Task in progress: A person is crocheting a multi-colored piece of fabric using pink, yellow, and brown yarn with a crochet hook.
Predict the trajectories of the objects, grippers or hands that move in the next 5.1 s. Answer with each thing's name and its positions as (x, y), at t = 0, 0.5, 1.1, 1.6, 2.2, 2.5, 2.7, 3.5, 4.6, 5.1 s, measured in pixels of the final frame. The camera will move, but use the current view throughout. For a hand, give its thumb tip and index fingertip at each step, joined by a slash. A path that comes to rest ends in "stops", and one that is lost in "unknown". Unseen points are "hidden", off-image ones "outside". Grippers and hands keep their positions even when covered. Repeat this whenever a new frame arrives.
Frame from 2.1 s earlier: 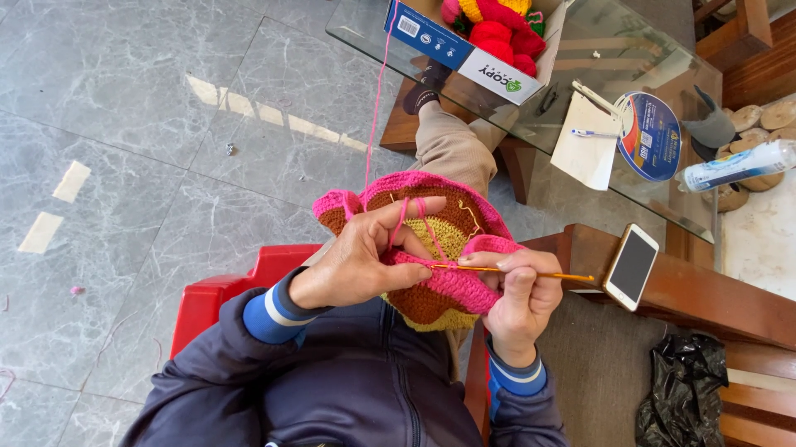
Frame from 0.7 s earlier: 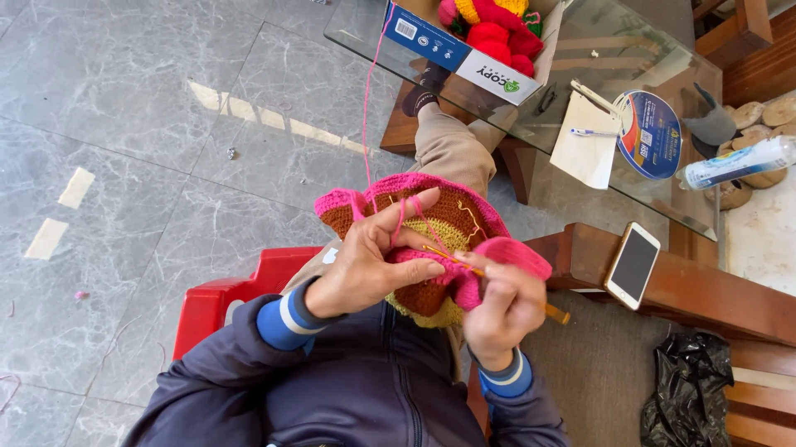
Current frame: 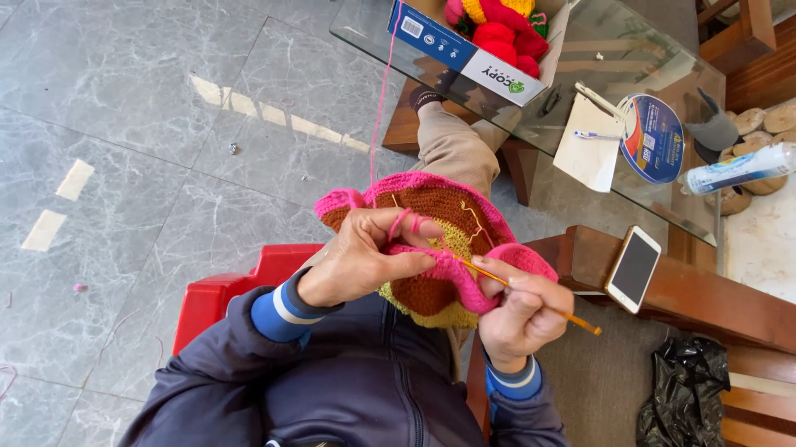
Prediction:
pink, brown and yellow crochet piece: (438, 242) (436, 243) (436, 253) (439, 246) (441, 238) (437, 242) (438, 241) (439, 248) (538, 114) (498, 229)
golden crochet hook: (520, 291) (498, 265) (473, 294) (483, 263) (448, 275) (494, 302) (503, 307) (505, 285) outside (550, 308)
pink yarn strand: (376, 137) (387, 137) (397, 141) (397, 131) (401, 129) (392, 137) (393, 134) (392, 142) (415, 14) (477, 138)
left hand: (434, 262)/(439, 228) (435, 273)/(446, 244) (383, 203)/(406, 230) (433, 274)/(413, 154) (441, 267)/(415, 166) (431, 265)/(437, 178) (427, 264)/(441, 190) (418, 272)/(447, 223) (450, 17)/(436, 50) (513, 293)/(492, 302)
right hand: (534, 298)/(514, 282) (527, 258)/(505, 257) (497, 291)/(475, 295) (507, 263)/(486, 268) (439, 279)/(444, 275) (500, 310)/(496, 296) (509, 316)/(504, 295) (533, 291)/(506, 284) (731, 39)/(704, 48) (548, 352)/(556, 296)

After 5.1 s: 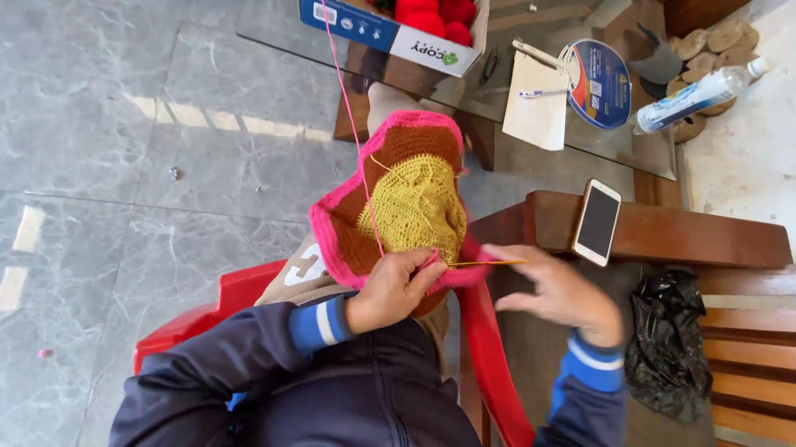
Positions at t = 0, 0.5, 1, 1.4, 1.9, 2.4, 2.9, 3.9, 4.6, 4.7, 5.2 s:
pink, brown and yellow crochet piece: (408, 209) (428, 232) (439, 244) (454, 254) (461, 257) (466, 256) (461, 257) (464, 258) (457, 257) stops
golden crochet hook: (485, 263) (502, 298) (469, 297) (501, 308) (507, 311) (450, 331) (489, 346) (475, 327) (486, 335) (495, 342) (503, 346)
pink yarn strand: (353, 130) (340, 144) (335, 144) (334, 151) (347, 153) (348, 153) (336, 143) (353, 146) (345, 148) stops
left hand: (443, 265)/(429, 279) (449, 282)/(445, 298) (432, 304)/(428, 222) (437, 321)/(454, 251) (433, 320)/(458, 264) (434, 298)/(444, 250) (421, 292)/(426, 272) (434, 299)/(436, 236) (431, 307)/(442, 261) (426, 300)/(433, 265) (421, 306)/(423, 277)
right hand: (495, 305)/(486, 250) (464, 297)/(460, 283) (439, 287)/(440, 283) (493, 301)/(487, 292) (488, 302)/(480, 295) (439, 299)/(427, 292) (462, 321)/(462, 309) (446, 312)/(448, 302) (475, 328)/(468, 316) (489, 336)/(483, 324) (502, 345)/(489, 329)

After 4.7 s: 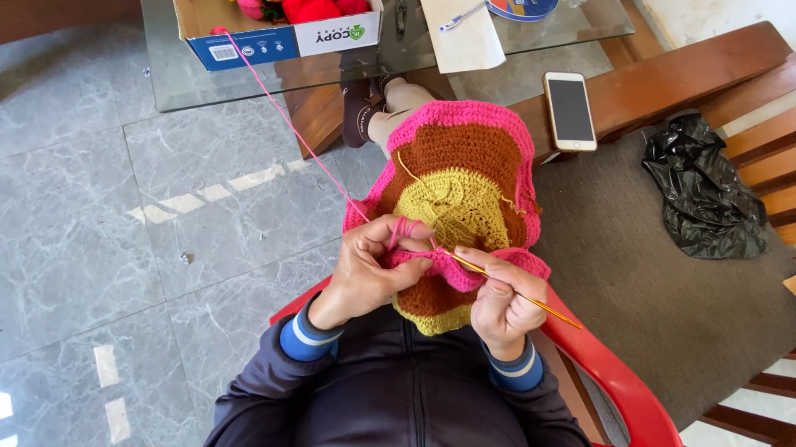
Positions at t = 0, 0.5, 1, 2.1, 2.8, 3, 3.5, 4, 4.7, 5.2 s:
golden crochet hook: (510, 287) (518, 288) (501, 264) (519, 269) (484, 271) (497, 269) (487, 282) (497, 263) (494, 250) (517, 267)
left hand: (432, 265)/(429, 229) (430, 273)/(424, 244) (438, 275)/(395, 177) (404, 250)/(408, 269) (406, 290)/(412, 300) (387, 263)/(410, 261) (436, 273)/(423, 201) (432, 276)/(425, 195) (436, 274)/(432, 209) (438, 271)/(435, 220)
right hand: (501, 282)/(494, 273) (516, 287)/(501, 275) (513, 262)/(489, 259) (509, 259)/(496, 253) (467, 263)/(467, 257) (484, 266)/(480, 255) (484, 281)/(474, 274) (504, 259)/(486, 255) (508, 245)/(487, 241) (507, 262)/(502, 255)

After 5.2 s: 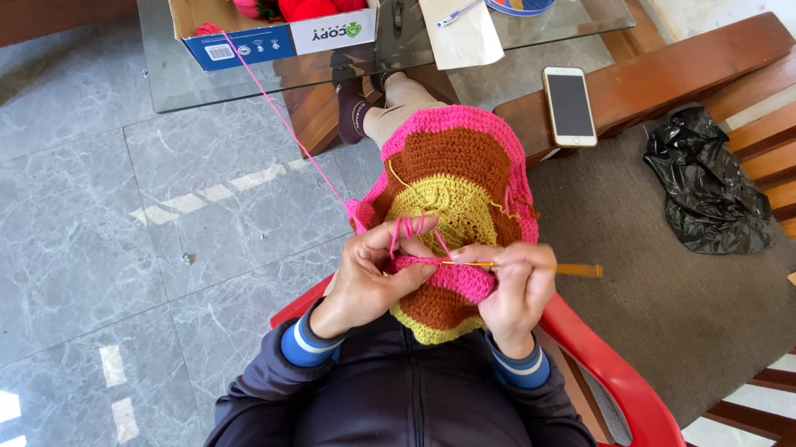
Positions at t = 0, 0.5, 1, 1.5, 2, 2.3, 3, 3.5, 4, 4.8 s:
golden crochet hook: (517, 266) (487, 291) (490, 273) (513, 266) (500, 269) (500, 275) (463, 287) (514, 283) (504, 263) (497, 285)
pink yarn strand: (296, 139) (296, 137) (305, 139) (310, 138) (281, 141) (314, 141) (307, 140) (291, 146) (307, 140) (317, 140)
left hand: (437, 271)/(434, 220) (429, 261)/(422, 215) (441, 272)/(422, 198) (358, 247)/(371, 277) (385, 238)/(410, 212) (407, 222)/(400, 216) (446, 285)/(406, 194) (422, 268)/(419, 219) (428, 269)/(425, 266) (451, 309)/(378, 177)
right hand: (507, 261)/(502, 254) (472, 294)/(469, 274) (485, 271)/(470, 261) (530, 263)/(504, 264) (513, 266)/(491, 266) (509, 271)/(488, 273) (444, 284)/(446, 276) (516, 270)/(501, 272) (518, 258)/(493, 259) (494, 282)/(475, 273)

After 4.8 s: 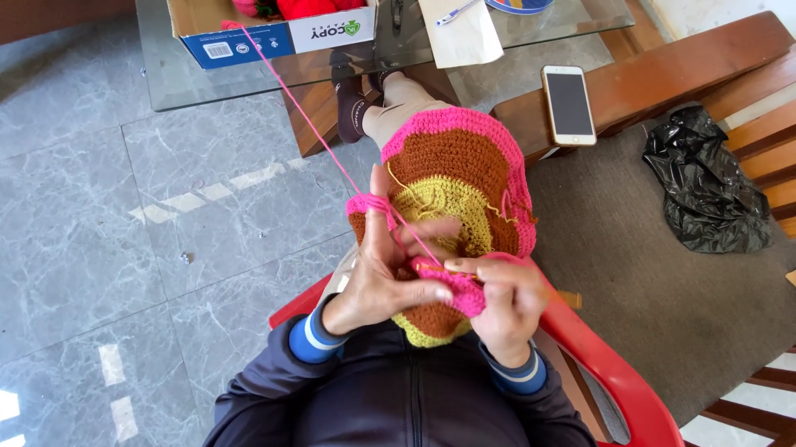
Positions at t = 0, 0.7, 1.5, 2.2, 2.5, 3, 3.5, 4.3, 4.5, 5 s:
golden crochet hook: (498, 283) (492, 287) (506, 304) (511, 283) (478, 267) (471, 260) (509, 255) (445, 275) (491, 297) (497, 256)
left hand: (452, 307)/(378, 174) (437, 280)/(388, 175) (428, 284)/(403, 178) (414, 278)/(425, 202) (450, 287)/(419, 189) (435, 295)/(427, 199) (427, 279)/(427, 205) (433, 269)/(427, 199) (415, 257)/(412, 218) (421, 253)/(428, 242)
right hand: (495, 280)/(476, 271) (492, 291)/(479, 272) (491, 302)/(487, 282) (515, 279)/(495, 275) (482, 264)/(463, 261) (473, 271)/(469, 261) (530, 250)/(507, 252) (427, 273)/(431, 269) (472, 285)/(468, 275) (503, 250)/(484, 254)

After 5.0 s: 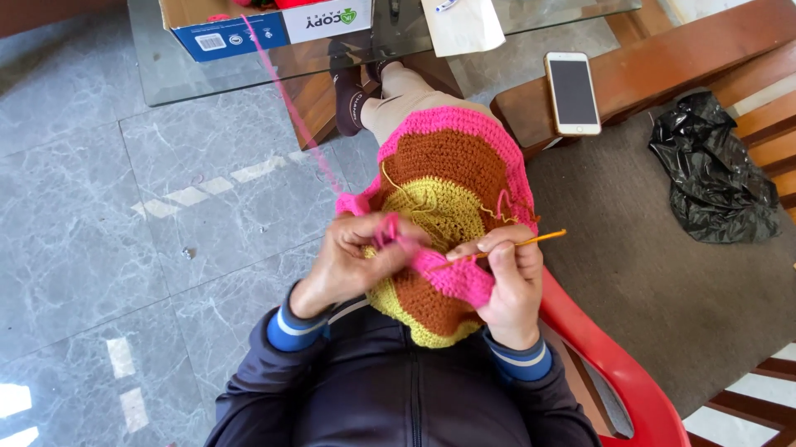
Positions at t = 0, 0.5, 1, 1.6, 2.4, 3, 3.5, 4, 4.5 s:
golden crochet hook: (498, 251) (491, 269) (464, 276) (483, 256) (478, 274) (499, 288) (501, 298) (507, 293) (510, 268)
left hand: (419, 249)/(426, 238) (442, 270)/(415, 190) (438, 282)/(425, 191) (445, 275)/(440, 223) (451, 281)/(411, 192) (425, 270)/(427, 195) (429, 280)/(434, 206) (411, 269)/(421, 224) (423, 261)/(426, 220)
right hand: (504, 245)/(484, 248) (487, 259)/(479, 257) (451, 280)/(447, 263) (496, 251)/(477, 249) (494, 279)/(478, 269) (494, 288)/(483, 272) (489, 300)/(485, 280) (507, 299)/(490, 280) (513, 261)/(496, 259)

